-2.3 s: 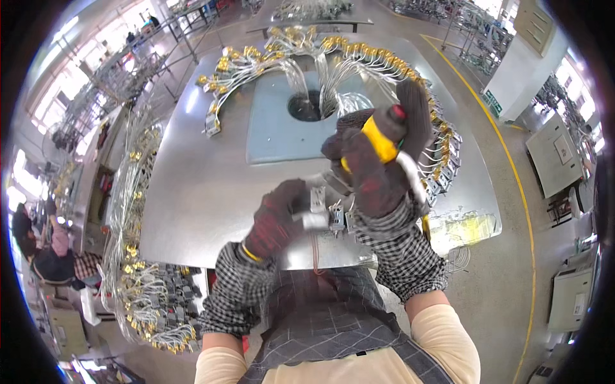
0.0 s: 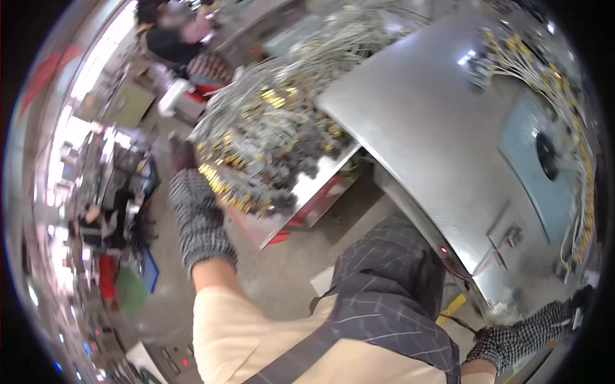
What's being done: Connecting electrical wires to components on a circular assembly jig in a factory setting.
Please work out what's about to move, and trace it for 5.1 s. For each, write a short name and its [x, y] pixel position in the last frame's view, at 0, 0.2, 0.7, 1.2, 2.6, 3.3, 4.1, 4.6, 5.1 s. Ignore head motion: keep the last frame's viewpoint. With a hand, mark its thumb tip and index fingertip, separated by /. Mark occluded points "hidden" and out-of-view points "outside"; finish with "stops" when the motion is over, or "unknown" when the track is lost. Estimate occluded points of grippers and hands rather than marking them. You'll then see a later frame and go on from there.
yellow-taped electric screwdriver: hidden [579, 280] [570, 281] [569, 274] [579, 256] [558, 261] [577, 261] [569, 258] [571, 261]
bundle of thermostats with capillary tubes: [492, 62] [492, 62] [493, 49] [459, 80] [531, 138] stops
metal thermostat with tube: hidden hidden hidden [471, 190] [518, 228] [516, 230] [532, 237] stops
metal thermostat with tube: hidden hidden hidden hidden [484, 169] [484, 169] [484, 169] [487, 211] [504, 219]
left hand: [158, 148]/[150, 141] [207, 91]/[183, 81] [527, 106]/[535, 93] [533, 134]/[533, 121] [507, 248]/[522, 216] [502, 250]/[520, 216] [450, 162]/[463, 126] [487, 240]/[512, 206] [503, 238]/[521, 213]

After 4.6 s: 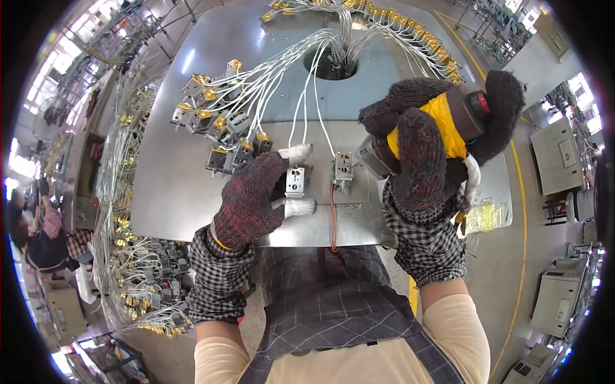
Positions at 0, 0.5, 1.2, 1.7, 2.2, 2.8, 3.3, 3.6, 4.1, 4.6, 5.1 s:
yellow-taped electric screwdriver: [425, 132] [437, 128] [427, 140] [420, 140] [460, 127] [421, 136] [423, 132] [422, 131] [432, 126] [460, 124] [425, 134]
metal thermostat with tube: [296, 180] [329, 164] [344, 170] [340, 168] [340, 168] hidden hidden hidden hidden hidden hidden
metal thermostat with tube: hidden hidden hidden hidden [355, 161] [344, 166] [347, 170] [347, 170] [347, 170] [347, 170] hidden
metal thermostat with tube: hidden hidden hidden hidden hidden hidden hidden [299, 170] [318, 174] [351, 162] [344, 168]
left hand: [312, 209]/[307, 157] [337, 184]/[333, 145] [342, 187]/[337, 150] [312, 200]/[309, 150] [361, 191]/[361, 138] [344, 190]/[336, 150] [266, 164]/[272, 128] [307, 196]/[297, 143] [338, 198]/[328, 152] [356, 191]/[343, 140] [356, 196]/[337, 152]
right hand: [474, 111]/[483, 71] [481, 128]/[505, 94] [492, 157]/[457, 81] [452, 142]/[423, 103] [491, 121]/[535, 78] [430, 128]/[448, 93] [455, 143]/[477, 87] [474, 170]/[467, 86] [474, 140]/[492, 63] [494, 123]/[514, 79] [440, 129]/[483, 92]

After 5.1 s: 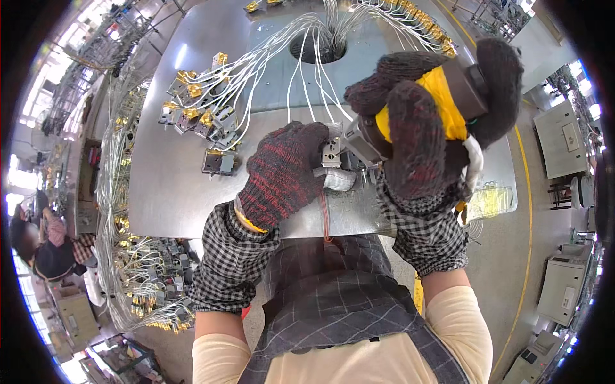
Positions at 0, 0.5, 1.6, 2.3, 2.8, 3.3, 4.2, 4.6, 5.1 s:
yellow-taped electric screwdriver: [415, 112] [413, 109] [424, 113] [418, 113] [465, 104] [423, 107] [409, 111] [414, 112] [414, 113]
metal thermostat with tube: [332, 154] [358, 160] [358, 160] [358, 160] hidden hidden hidden hidden hidden
metal thermostat with tube: hidden [298, 171] [329, 153] [328, 152] [328, 152] hidden hidden hidden hidden
metal thermostat with tube: [219, 162] [219, 162] [219, 162] [224, 160] [345, 150] [327, 152] [356, 166] stops
metal thermostat with tube: hidden hidden hidden hidden hidden hidden hidden [215, 144] [226, 128]
left hand: [348, 183]/[327, 137] [303, 191]/[307, 144] [336, 176]/[330, 136] [242, 166]/[212, 138] [348, 174]/[337, 122] [341, 178]/[331, 127] [212, 121]/[189, 94] [228, 161]/[200, 121] [234, 151]/[219, 110]
right hand: [431, 106]/[478, 64] [429, 114]/[417, 55] [399, 115]/[406, 78] [442, 126]/[430, 66] [504, 92]/[533, 58] [489, 115]/[490, 70] [388, 112]/[417, 46] [457, 109]/[448, 55] [468, 118]/[458, 56]

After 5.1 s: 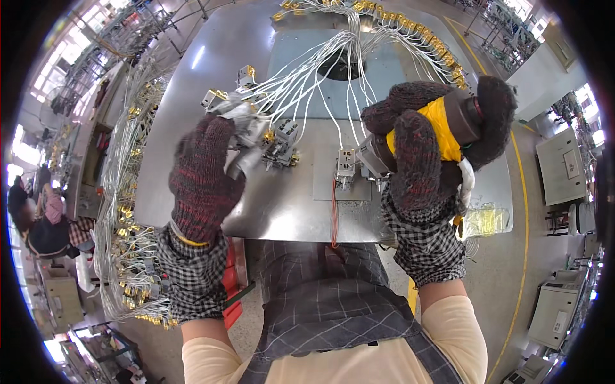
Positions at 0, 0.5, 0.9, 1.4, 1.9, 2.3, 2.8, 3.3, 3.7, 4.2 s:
yellow-taped electric screwdriver: [423, 132] [459, 123] [436, 127] [423, 131] [421, 132] [420, 131] [424, 131] [446, 121] [432, 122] [389, 129]
metal thermostat with tube: [248, 130] [345, 161] [340, 165] [344, 164] [344, 164] [344, 164] [344, 164] [344, 164] [344, 164] hidden
metal thermostat with tube: hidden hidden hidden hidden hidden [275, 145] [289, 182] [329, 164] [341, 164] [342, 172]
left hand: [251, 153]/[243, 111] [343, 186]/[343, 136] [341, 184]/[342, 146] [294, 133]/[270, 87] [292, 158]/[279, 112] [291, 174]/[294, 147] [311, 207]/[300, 156] [344, 197]/[335, 140] [353, 190]/[341, 149] [334, 187]/[316, 121]
right hand: [470, 139]/[465, 84] [471, 109]/[495, 73] [501, 122]/[511, 80] [451, 119]/[461, 79] [447, 122]/[447, 84] [437, 124]/[441, 87] [451, 116]/[466, 104] [488, 106]/[509, 69] [453, 122]/[489, 63] [334, 142]/[365, 71]

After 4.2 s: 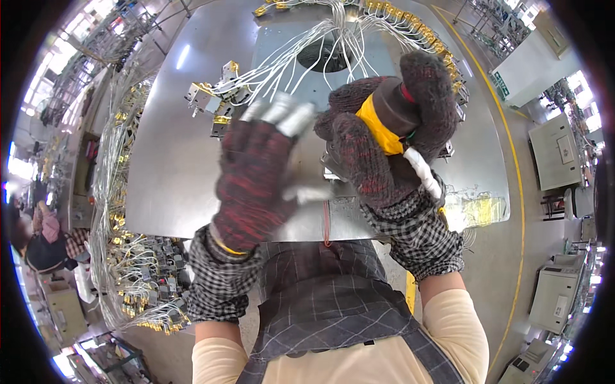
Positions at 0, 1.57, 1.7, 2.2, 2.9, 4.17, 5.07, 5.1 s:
yellow-taped electric screwdriver: [380, 123] [440, 117] [455, 117] [428, 120] [416, 123] stops
metal thermostat with tube: hidden hidden hidden hidden hidden [242, 147] [332, 158] [331, 158]
left hand: [324, 184]/[302, 116] [341, 181]/[338, 132] [352, 182]/[344, 132] [342, 186]/[328, 134] [271, 161]/[267, 108] [245, 154]/[237, 108] [340, 182]/[324, 138] [341, 183]/[325, 138]
right hand: [321, 139]/[352, 61] [469, 117]/[440, 60] [515, 110]/[530, 85] [496, 132]/[495, 67] [450, 125]/[458, 65] [412, 122]/[477, 45] [457, 109]/[492, 74] [454, 110]/[488, 75]

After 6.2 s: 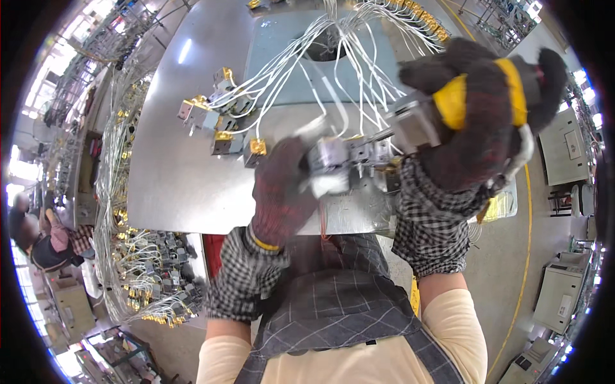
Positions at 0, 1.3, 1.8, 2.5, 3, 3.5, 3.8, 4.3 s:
yellow-taped electric screwdriver: [456, 103] [410, 100] [429, 104] [411, 106] [405, 110] [403, 109] [466, 97] [410, 108]
metal thermostat with tube: [330, 154] [351, 165] [351, 165] [351, 165] [351, 165] [351, 165] hidden hidden
metal thermostat with tube: [256, 154] [300, 168] [328, 150] [330, 152] [327, 153] [327, 153] [327, 153] hidden
metal thermostat with tube: hidden hidden hidden hidden [281, 172] [281, 175] [343, 149] [330, 150]
left hand: [334, 169]/[316, 142] [310, 189]/[309, 138] [322, 163]/[322, 126] [337, 172]/[328, 129] [310, 170]/[298, 122] [301, 206]/[292, 145] [348, 185]/[342, 121] [346, 180]/[326, 129]
right hand: [489, 98]/[503, 47] [436, 75]/[457, 22] [458, 83]/[491, 36] [426, 86]/[484, 69] [429, 93]/[487, 36] [379, 83]/[487, 31] [499, 81]/[518, 48] [424, 91]/[489, 34]

